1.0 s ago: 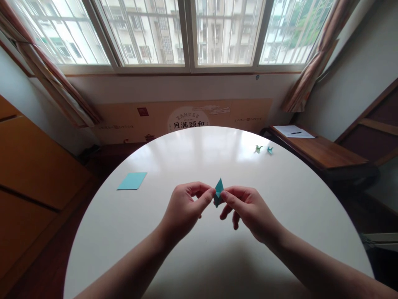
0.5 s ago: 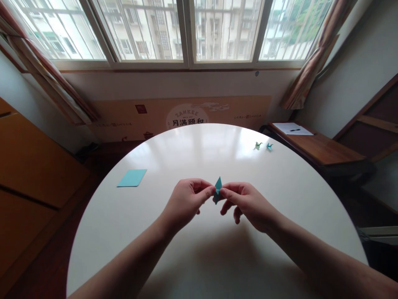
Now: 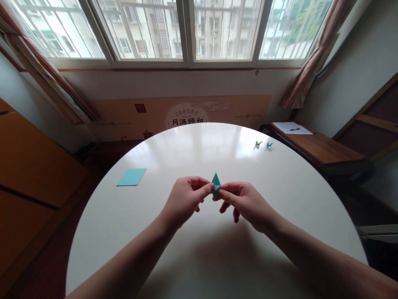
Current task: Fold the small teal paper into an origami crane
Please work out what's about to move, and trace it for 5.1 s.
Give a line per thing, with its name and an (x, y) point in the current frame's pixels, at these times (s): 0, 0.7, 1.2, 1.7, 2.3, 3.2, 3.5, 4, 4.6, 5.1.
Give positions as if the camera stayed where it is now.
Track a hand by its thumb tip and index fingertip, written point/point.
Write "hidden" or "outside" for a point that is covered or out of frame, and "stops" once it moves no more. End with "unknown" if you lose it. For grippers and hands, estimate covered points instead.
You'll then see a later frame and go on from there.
partly folded teal origami paper: (216, 186) (216, 188) (220, 190) (218, 191) (220, 188) (222, 193) (223, 193) (218, 189) (219, 190) (218, 184)
left hand: (216, 187)/(216, 191) (218, 191)/(216, 197) (219, 189)/(218, 198) (218, 192)/(217, 196) (217, 192)/(219, 192) (219, 195)/(221, 198) (220, 194)/(219, 199) (216, 189)/(217, 193) (219, 192)/(218, 197) (218, 186)/(217, 193)
right hand: (215, 191)/(210, 194) (215, 194)/(212, 199) (220, 189)/(218, 195) (219, 189)/(217, 195) (221, 188)/(217, 191) (218, 193)/(221, 200) (218, 193)/(221, 201) (219, 191)/(218, 196) (219, 194)/(220, 196) (222, 186)/(220, 191)

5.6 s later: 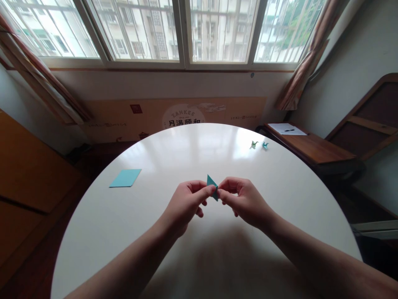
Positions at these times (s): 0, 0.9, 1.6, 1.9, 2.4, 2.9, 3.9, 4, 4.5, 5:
left hand: (218, 189)/(215, 195) (215, 193)/(215, 197) (214, 193)/(213, 199) (210, 186)/(208, 193) (211, 191)/(214, 188) (209, 185)/(206, 185) (208, 190)/(215, 187) (210, 188)/(217, 189) (215, 190)/(215, 187) (211, 187)/(214, 190)
right hand: (214, 192)/(217, 197) (218, 187)/(220, 193) (217, 192)/(220, 197) (214, 193)/(212, 193) (212, 190)/(210, 195) (213, 190)/(210, 195) (215, 187)/(209, 190) (215, 188)/(208, 191) (215, 189)/(206, 189) (216, 186)/(206, 187)

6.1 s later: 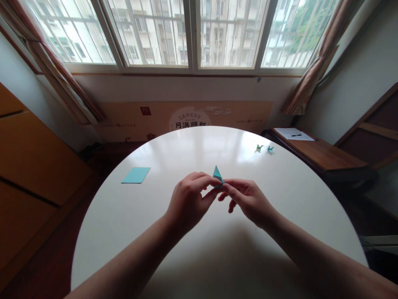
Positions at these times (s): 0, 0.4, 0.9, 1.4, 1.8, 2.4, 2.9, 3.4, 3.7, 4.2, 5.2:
partly folded teal origami paper: (218, 178) (217, 179) (218, 179) (219, 180) (223, 179) (221, 178) (218, 178) (220, 177) (221, 176) (217, 181) (220, 186)
left hand: (218, 188)/(222, 187) (215, 191)/(219, 192) (213, 191)/(216, 191) (213, 184)/(222, 173) (216, 186)/(226, 177) (221, 186)/(220, 180) (214, 188)/(222, 178) (219, 189)/(224, 180) (218, 190)/(226, 181) (214, 187)/(221, 180) (218, 190)/(220, 185)
right hand: (222, 187)/(212, 183) (221, 189)/(212, 185) (221, 188)/(214, 186) (220, 185)/(213, 188) (221, 185)/(215, 188) (221, 186)/(214, 189) (223, 187)/(220, 185) stops

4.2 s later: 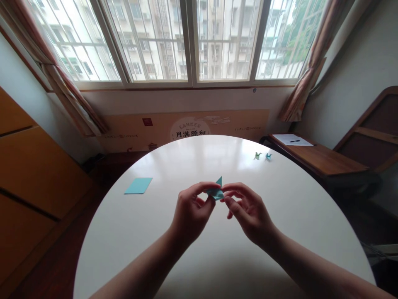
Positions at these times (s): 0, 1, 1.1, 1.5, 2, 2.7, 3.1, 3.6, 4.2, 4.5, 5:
left hand: (214, 196)/(220, 189) (218, 199)/(220, 194) (217, 197)/(218, 192) (218, 195)/(211, 192) (217, 190)/(217, 192) (219, 191)/(214, 189) (221, 194)/(217, 194) (222, 200)/(221, 189) (211, 197)/(217, 190) (207, 197)/(218, 192) (211, 199)/(223, 189)
right hand: (224, 200)/(220, 193) (224, 198)/(222, 193) (224, 198)/(222, 193) (221, 201)/(219, 193) (225, 197)/(223, 190) (222, 202)/(221, 189) (220, 200)/(221, 188) (225, 198)/(222, 183) (223, 201)/(214, 190) (222, 203)/(214, 190) (224, 200)/(216, 194)

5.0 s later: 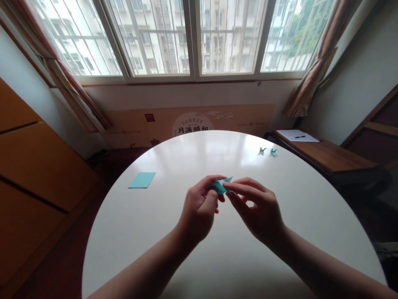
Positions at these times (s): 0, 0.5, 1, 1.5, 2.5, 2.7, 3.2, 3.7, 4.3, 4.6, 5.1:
partly folded teal origami paper: (221, 186) (233, 176) (225, 182) (225, 186) (224, 185) (224, 186) (222, 191) (226, 193) (223, 192) (224, 192) (227, 186)
left hand: (215, 193)/(228, 183) (230, 191)/(216, 168) (226, 187)/(220, 180) (224, 188)/(220, 188) (228, 189)/(221, 189) (224, 189)/(221, 187) (216, 193)/(226, 188) (225, 192)/(228, 191) (221, 197)/(230, 190) (221, 195)/(229, 191) (230, 192)/(224, 173)
right hand: (230, 195)/(222, 188) (240, 183)/(238, 175) (229, 189)/(231, 186) (233, 185)/(231, 184) (223, 194)/(228, 188) (222, 194)/(228, 187) (217, 200)/(225, 191) (221, 202)/(226, 189) (222, 202)/(228, 187) (221, 203)/(229, 189) (223, 200)/(233, 188)

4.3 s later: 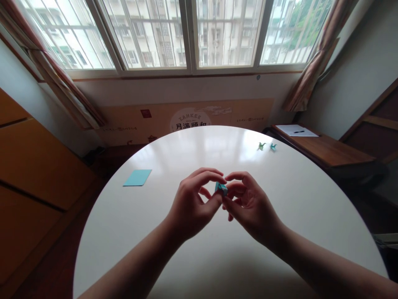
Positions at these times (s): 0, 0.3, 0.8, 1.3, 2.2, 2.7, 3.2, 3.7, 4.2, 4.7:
partly folded teal origami paper: (221, 189) (221, 189) (224, 182) (222, 189) (221, 187) (219, 192) (221, 192) (227, 189) (230, 187) (232, 188)
left hand: (218, 194)/(227, 187) (219, 192)/(227, 187) (228, 188)/(221, 169) (225, 182)/(217, 170) (225, 187)/(218, 171) (223, 182)/(220, 183) (223, 181)/(228, 183) (225, 183)/(226, 185) (224, 188)/(224, 178) (223, 187)/(222, 183)
right hand: (219, 199)/(225, 183) (218, 200)/(227, 186) (221, 197)/(232, 185) (220, 197)/(229, 190) (222, 191)/(219, 185) (219, 193)/(216, 191) (223, 190)/(218, 192) (226, 187)/(227, 183) (229, 189)/(231, 186) (228, 194)/(230, 188)

